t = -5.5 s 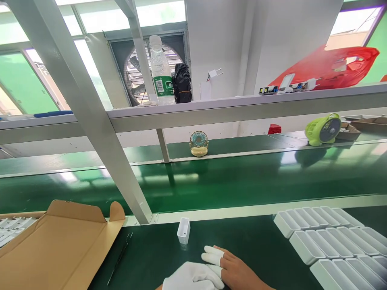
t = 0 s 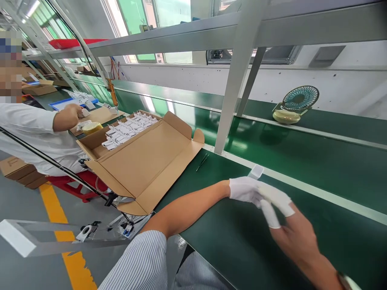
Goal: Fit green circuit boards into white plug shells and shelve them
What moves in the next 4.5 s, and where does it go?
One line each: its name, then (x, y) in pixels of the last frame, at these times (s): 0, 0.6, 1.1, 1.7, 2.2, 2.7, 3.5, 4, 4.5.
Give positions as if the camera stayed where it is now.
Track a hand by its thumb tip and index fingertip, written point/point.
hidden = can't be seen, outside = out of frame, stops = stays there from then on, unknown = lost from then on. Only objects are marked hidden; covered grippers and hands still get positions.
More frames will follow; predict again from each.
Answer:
left hand: (273, 193)/(273, 200) (276, 191)/(271, 199) (284, 197)/(274, 203) (279, 192)/(268, 194) (286, 205)/(276, 204) (286, 210)/(276, 208) (288, 212)/(278, 209) unknown
right hand: (265, 207)/(260, 189) (276, 223)/(274, 224) (272, 215)/(267, 214) (273, 208)/(276, 215) (267, 235)/(271, 248) (219, 235)/(224, 247) (200, 229)/(186, 209) (209, 195)/(204, 183) (246, 221)/(235, 208)

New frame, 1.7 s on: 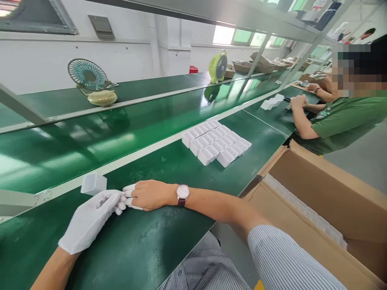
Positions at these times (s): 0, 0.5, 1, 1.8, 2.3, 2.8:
left hand: (123, 192)/(125, 197) (131, 198)/(133, 200) (132, 204)/(133, 205) (135, 202)/(133, 205) unknown
right hand: (135, 204)/(143, 204) (128, 249)/(144, 246) outside unknown

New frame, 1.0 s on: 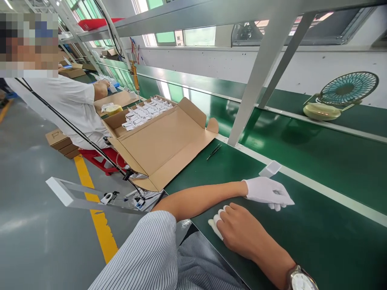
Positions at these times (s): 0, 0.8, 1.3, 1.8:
right hand: (221, 220)/(226, 231) (204, 210)/(193, 191) (216, 182)/(213, 170) (251, 213)/(242, 198)

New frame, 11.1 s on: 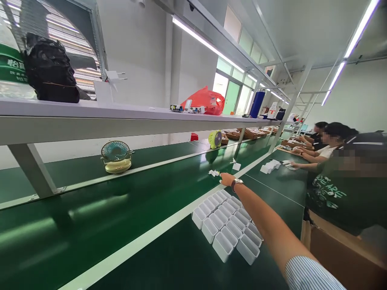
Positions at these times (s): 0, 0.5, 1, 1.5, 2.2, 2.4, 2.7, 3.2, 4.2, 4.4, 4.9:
green circuit board with wired plug cap: (214, 173) (208, 176) (179, 199) outside outside outside outside outside outside stops
right hand: (220, 182)/(221, 179) (207, 176)/(208, 175) (182, 191)/(184, 193) outside outside outside outside outside outside stops

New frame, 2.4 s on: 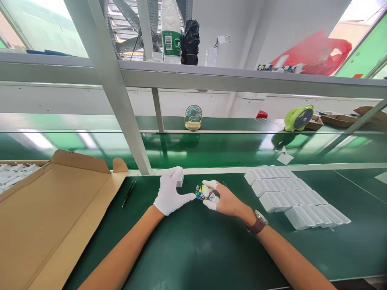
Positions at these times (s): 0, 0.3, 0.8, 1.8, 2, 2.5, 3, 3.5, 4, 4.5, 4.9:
white plastic plug shell: (180, 179) (180, 179) (188, 195) (194, 205) (194, 205) (194, 206) (194, 206) (194, 205) (197, 206) (197, 202) (194, 200)
green circuit board with wired plug cap: (204, 193) (206, 196) (210, 194) (204, 200) (204, 200) (203, 200) (204, 200) (203, 199) (204, 201) (201, 200) (195, 193)
left hand: (192, 195)/(183, 170) (184, 185)/(172, 165) (192, 199)/(193, 187) (196, 207)/(196, 202) (196, 206)/(198, 198) (196, 206)/(198, 197) (196, 205)/(198, 198) (196, 205)/(199, 196) (200, 205)/(199, 202) (201, 204)/(203, 199) (196, 197)/(193, 181)
right hand: (207, 204)/(203, 184) (207, 203)/(203, 188) (213, 202)/(207, 191) (209, 207)/(203, 191) (209, 208)/(203, 191) (209, 207)/(203, 191) (209, 207)/(203, 190) (208, 206)/(203, 189) (206, 210)/(201, 191) (206, 210)/(205, 190) (206, 209)/(199, 200)

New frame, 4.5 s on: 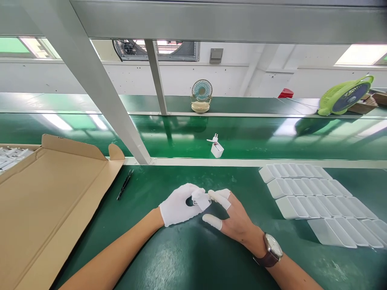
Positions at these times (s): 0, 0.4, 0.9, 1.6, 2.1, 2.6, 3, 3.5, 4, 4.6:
white plastic plug shell: (198, 198) (196, 196) (201, 198) (197, 202) (194, 202) (195, 204) (199, 202) (199, 203) (204, 193) (207, 196)
green circuit board with wired plug cap: (203, 201) (196, 191) (197, 190) (195, 194) (192, 194) (195, 197) (194, 200) (194, 201) (204, 179) (199, 187)
left hand: (203, 205)/(206, 199) (198, 196)/(195, 176) (200, 193)/(198, 177) (198, 203)/(199, 186) (177, 174)/(186, 172) (191, 191)/(195, 179) (194, 192)/(194, 192) (192, 193)/(193, 193) (195, 194)/(194, 178) (205, 202)/(206, 184)
right hand: (208, 214)/(209, 192) (208, 210)/(200, 200) (209, 211)/(199, 203) (205, 210)/(195, 199) (204, 209)/(194, 200) (203, 211)/(192, 205) (202, 210)/(195, 196) (202, 215)/(202, 192) (206, 195)/(203, 187) (210, 189)/(201, 189)

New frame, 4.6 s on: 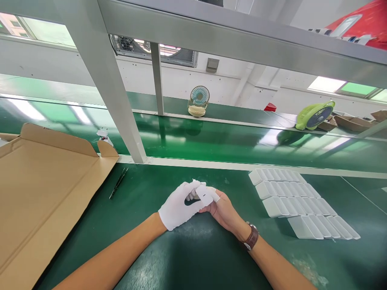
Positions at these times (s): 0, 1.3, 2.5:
white plastic plug shell: (205, 196) (200, 197) (167, 137)
green circuit board with wired plug cap: (198, 187) (194, 194) (163, 138)
left hand: (203, 201)/(204, 184) (198, 203)/(195, 198) (171, 145)/(165, 140)
right hand: (208, 188)/(199, 189) (217, 190)/(212, 187) (201, 200)/(198, 189)

